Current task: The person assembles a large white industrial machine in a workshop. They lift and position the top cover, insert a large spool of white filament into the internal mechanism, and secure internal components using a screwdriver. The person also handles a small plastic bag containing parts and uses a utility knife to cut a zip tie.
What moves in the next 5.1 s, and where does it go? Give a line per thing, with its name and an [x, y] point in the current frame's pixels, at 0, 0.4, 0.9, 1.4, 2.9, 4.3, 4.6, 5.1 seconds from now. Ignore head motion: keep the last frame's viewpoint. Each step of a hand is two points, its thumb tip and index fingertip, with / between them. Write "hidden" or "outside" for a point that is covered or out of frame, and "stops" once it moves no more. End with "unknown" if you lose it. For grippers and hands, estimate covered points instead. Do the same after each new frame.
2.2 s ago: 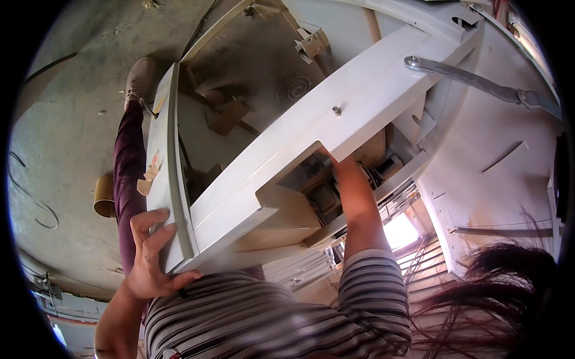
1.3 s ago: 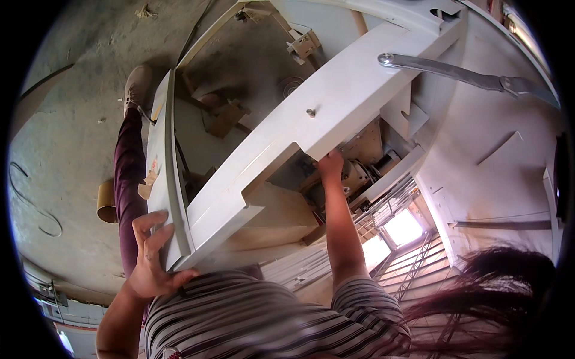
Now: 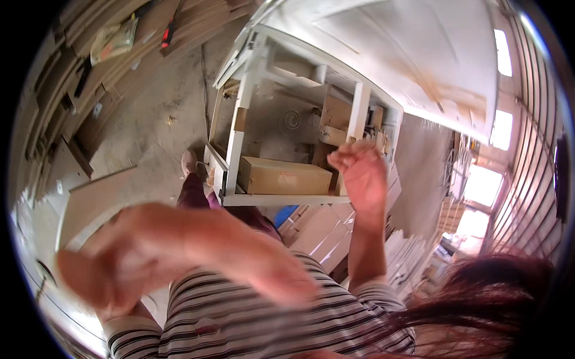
right hand: [372, 157]/[358, 151] [495, 331]/[470, 356] [444, 342]/[442, 338] unknown

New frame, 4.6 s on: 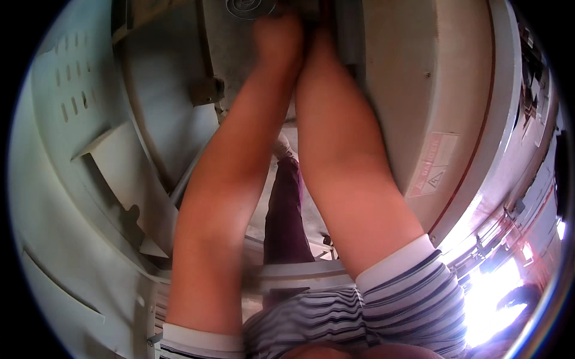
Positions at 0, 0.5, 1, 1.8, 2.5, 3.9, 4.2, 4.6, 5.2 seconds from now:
left hand: [292, 14]/[291, 22] [297, 12]/[298, 22] [298, 12]/[297, 23] [292, 11]/[299, 13] [294, 15]/[299, 17] [295, 30]/[290, 26] [298, 17]/[292, 19] [294, 17]/[288, 20] [289, 16]/[281, 21]
right hand: outside outside outside outside outside [327, 10]/[308, 3] [328, 12]/[312, 5] [322, 15]/[308, 7] [322, 19]/[308, 9]

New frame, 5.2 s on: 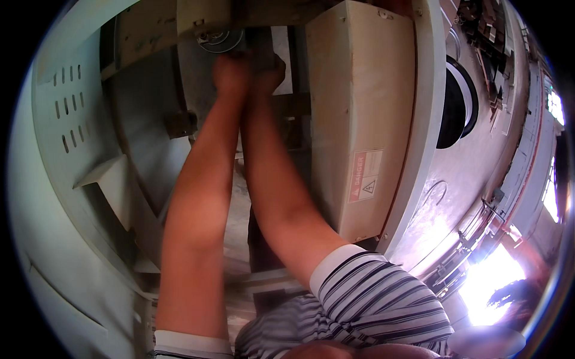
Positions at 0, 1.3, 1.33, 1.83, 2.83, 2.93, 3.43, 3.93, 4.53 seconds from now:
left hand: [249, 55]/[243, 59] [251, 75]/[249, 61] [251, 75]/[250, 61] [244, 57]/[241, 60] [248, 77]/[249, 76] [240, 79]/[243, 78] [243, 77]/[245, 74] stops
right hand: [279, 55]/[266, 46] [277, 51]/[266, 44] [277, 51]/[267, 44] [275, 50]/[264, 44] [262, 76]/[250, 76] [256, 77]/[251, 79] [257, 75]/[253, 78] stops

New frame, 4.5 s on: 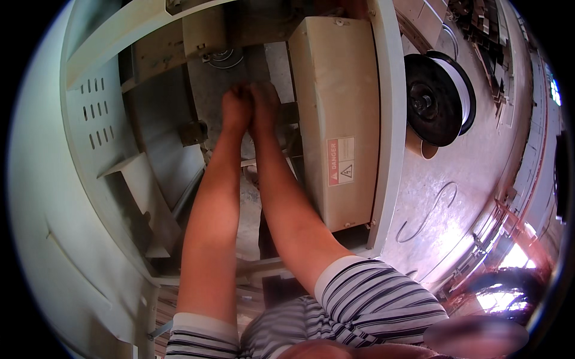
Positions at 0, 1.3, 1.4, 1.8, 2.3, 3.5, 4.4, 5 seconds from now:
black-handled screwdriver: hidden hidden hidden hidden [208, 312] [208, 312] [194, 306] [254, 328]
small clear plastic bag of parts: hidden hidden hidden hidden outside [239, 324] stops
left hand: [246, 87]/[246, 83] [245, 88]/[246, 86] [248, 88]/[247, 87] [252, 87]/[249, 86] [319, 278]/[293, 277] [253, 314]/[247, 317] [205, 305]/[198, 309] [266, 327]/[240, 325]
right hand: [256, 86]/[254, 87] [255, 87]/[253, 92] [257, 87]/[254, 93] [257, 83]/[257, 88] [200, 180]/[204, 154] [346, 276]/[345, 273] [352, 266]/[351, 261] [341, 269]/[342, 264]

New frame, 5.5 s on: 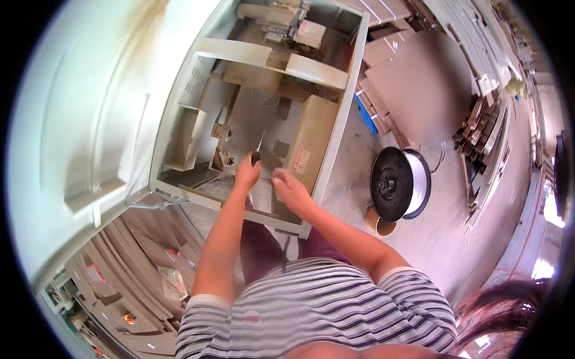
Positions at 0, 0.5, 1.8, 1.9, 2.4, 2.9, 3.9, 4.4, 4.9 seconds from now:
black-handled screwdriver: [257, 153] [263, 144] [262, 140] [261, 140] [261, 140] [262, 140] [259, 138] [266, 136] [266, 136]
left hand: [259, 161]/[253, 152] [264, 149]/[263, 139] [263, 144]/[265, 136] [263, 144]/[265, 136] [263, 143]/[265, 136] [265, 143]/[267, 136] [262, 140]/[264, 134] stops
right hand: [277, 180]/[278, 173] [272, 135]/[267, 138] [270, 132]/[267, 132] [270, 132]/[267, 132] [269, 132]/[266, 132] [271, 131]/[267, 133] [270, 129]/[266, 130] [294, 113]/[292, 115] [292, 108]/[290, 114]

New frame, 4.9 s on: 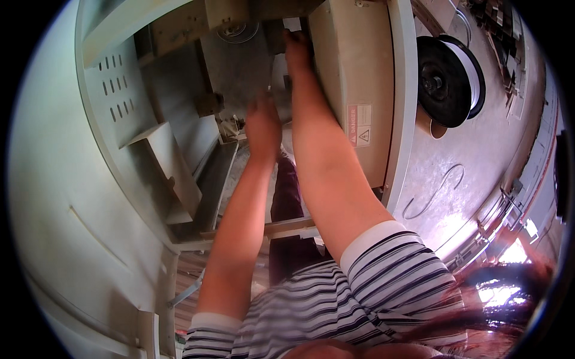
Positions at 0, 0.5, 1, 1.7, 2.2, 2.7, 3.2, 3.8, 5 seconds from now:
black-handled screwdriver: [270, 92] [276, 90] [272, 88] [266, 84] [262, 72] [266, 64] [259, 71] [262, 84] [267, 78]
left hand: [270, 99]/[263, 88] [279, 96]/[275, 85] [274, 93]/[270, 83] [266, 85]/[267, 80] [264, 78]/[261, 81] [267, 76]/[263, 76] [274, 72]/[261, 73] [260, 79]/[264, 81] [278, 82]/[268, 74]
right hand: [284, 30]/[285, 38] [285, 32]/[286, 40] [284, 32]/[284, 39] [282, 54]/[275, 56] [273, 60]/[272, 59] [265, 62]/[270, 57] [256, 67]/[266, 53] [271, 60]/[270, 59] [271, 53]/[271, 59]

